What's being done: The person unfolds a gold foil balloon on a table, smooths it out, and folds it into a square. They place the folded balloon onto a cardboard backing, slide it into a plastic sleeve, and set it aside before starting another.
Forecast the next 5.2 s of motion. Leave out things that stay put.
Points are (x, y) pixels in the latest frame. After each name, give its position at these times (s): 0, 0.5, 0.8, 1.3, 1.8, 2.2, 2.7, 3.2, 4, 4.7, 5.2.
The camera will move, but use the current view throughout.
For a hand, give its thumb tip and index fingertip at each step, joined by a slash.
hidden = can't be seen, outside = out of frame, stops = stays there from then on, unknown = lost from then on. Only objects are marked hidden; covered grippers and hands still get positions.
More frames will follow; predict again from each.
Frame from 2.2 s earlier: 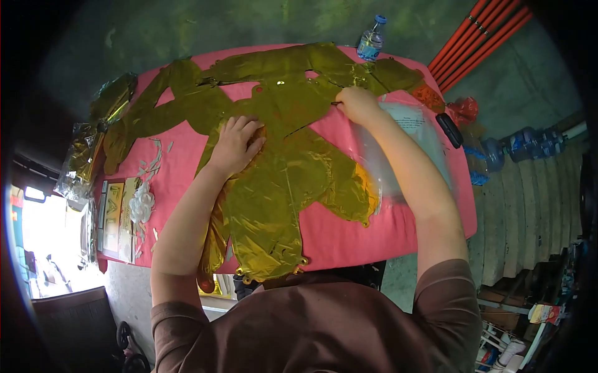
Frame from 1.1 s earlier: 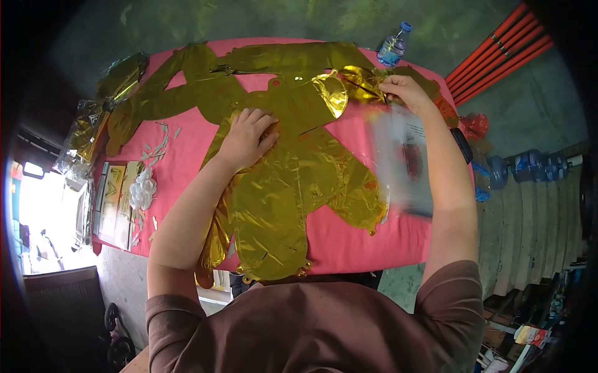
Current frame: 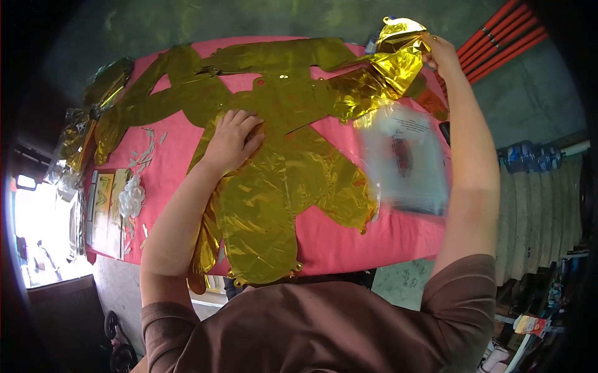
large gold foil balloon: (273, 166) (273, 166) (273, 166) (273, 166) (273, 166) (273, 166) (273, 166) (264, 172) (263, 178) stops
small gold foil balloon piece: (397, 58) (448, 30) outside (249, 124) (319, 138) (262, 194) (267, 204) (267, 209) (266, 216) stops
left hand: (259, 137)/(259, 121) (257, 134)/(259, 119) (259, 135)/(259, 120) (260, 133)/(267, 120) (259, 138)/(259, 118) (247, 114)/(264, 105) (242, 133)/(247, 118) (219, 163)/(220, 147) (218, 163)/(220, 145) stops

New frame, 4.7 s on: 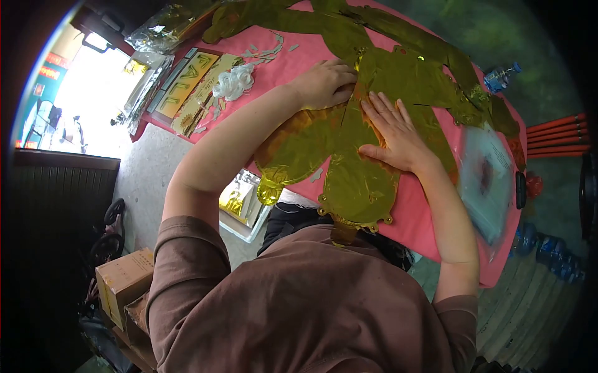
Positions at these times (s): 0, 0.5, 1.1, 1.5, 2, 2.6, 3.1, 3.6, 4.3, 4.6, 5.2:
large gold foil balloon: (363, 131) (365, 133) (376, 127) (379, 127) (384, 133) (391, 137) (369, 135) (367, 139) (369, 140) (371, 131) (370, 134)
thin clear plastic strip: hidden hidden hidden hidden hidden hidden (445, 113) (420, 233) stops
left hand: (347, 92)/(353, 81) (348, 92)/(355, 77) (365, 86)/(366, 79) (403, 89)/(404, 83) (401, 93)/(406, 83) (400, 92)/(407, 84) (389, 87)/(397, 85) (388, 84)/(388, 84) (392, 85)/(385, 82) (381, 36)/(386, 31) (402, 76)/(403, 65)

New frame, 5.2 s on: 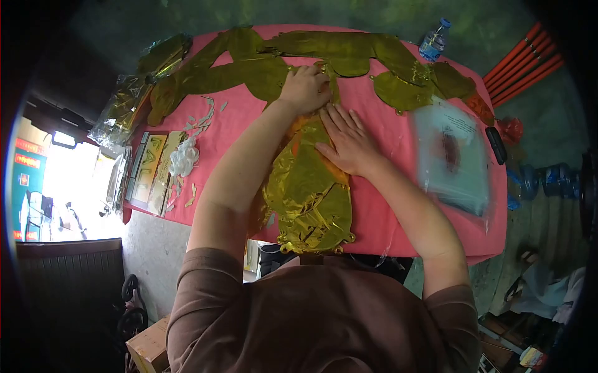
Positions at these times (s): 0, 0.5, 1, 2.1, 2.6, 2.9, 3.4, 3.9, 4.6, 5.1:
large gold foil balloon: (310, 163) (298, 168) (294, 168) (311, 166) (312, 163) (311, 164) (311, 166) (311, 166) (312, 173) (308, 184)
left hand: (328, 91)/(327, 80) (248, 154)/(232, 144) (241, 179)/(236, 171) (302, 170)/(297, 130) (295, 165)/(285, 126) (297, 168)/(288, 129) (297, 166)/(289, 129) (297, 178)/(293, 130) (295, 197)/(298, 155) (289, 246)/(298, 197)
right hand: (319, 143)/(326, 110) (314, 152)/(322, 109) (311, 161)/(321, 109) unknown

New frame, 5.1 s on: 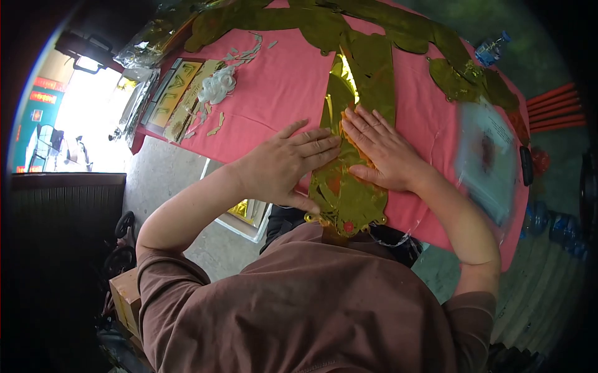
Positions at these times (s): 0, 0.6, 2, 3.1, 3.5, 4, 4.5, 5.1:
large gold foil balloon: (355, 135) (357, 147) (366, 94) (370, 93) (367, 88) stops
left hand: (317, 199)/(340, 147) (313, 180)/(332, 166) (339, 91)/(331, 104) (361, 146)/(374, 115) (359, 144)/(370, 112) (319, 98)/(334, 86) (337, 98)/(340, 76) (337, 102)/(357, 92)

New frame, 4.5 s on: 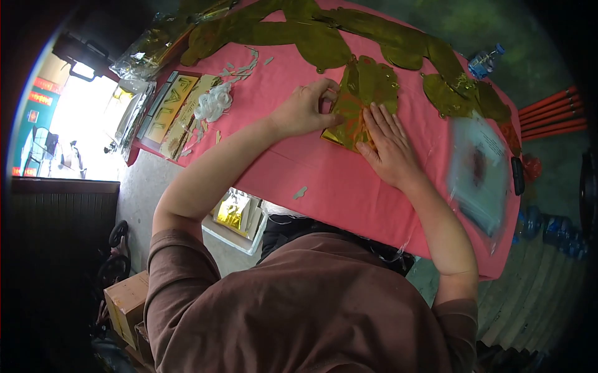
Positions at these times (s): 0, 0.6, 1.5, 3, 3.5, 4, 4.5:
large gold foil balloon: (362, 108) (365, 106) (365, 107) (362, 103) (364, 127) (363, 134) (361, 146)
left hand: (332, 118)/(336, 96) (332, 123)/(353, 112) (332, 144)/(350, 130) (348, 85)/(339, 87) (344, 107)/(344, 108) (341, 110)/(338, 109) (331, 118)/(325, 118)

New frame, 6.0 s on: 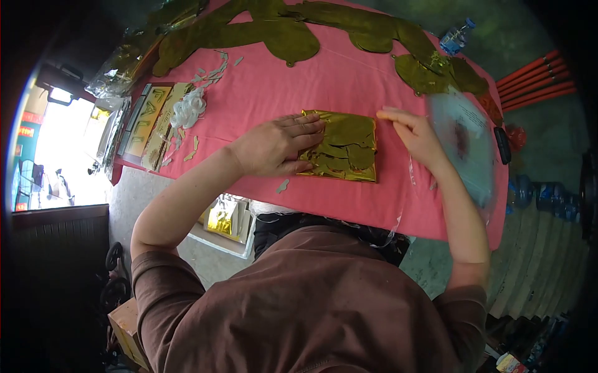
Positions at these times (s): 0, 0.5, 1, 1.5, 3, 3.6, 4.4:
large gold foil balloon: (339, 145) (330, 146) stops
left hand: (303, 163)/(323, 133) (304, 165)/(324, 132) (290, 111)/(299, 103) (293, 126)/(307, 120) (303, 130)/(308, 124) (296, 129)/(308, 120) (294, 136)/(310, 115)
right hand: (391, 126)/(379, 115) (333, 149)/(334, 113) unknown

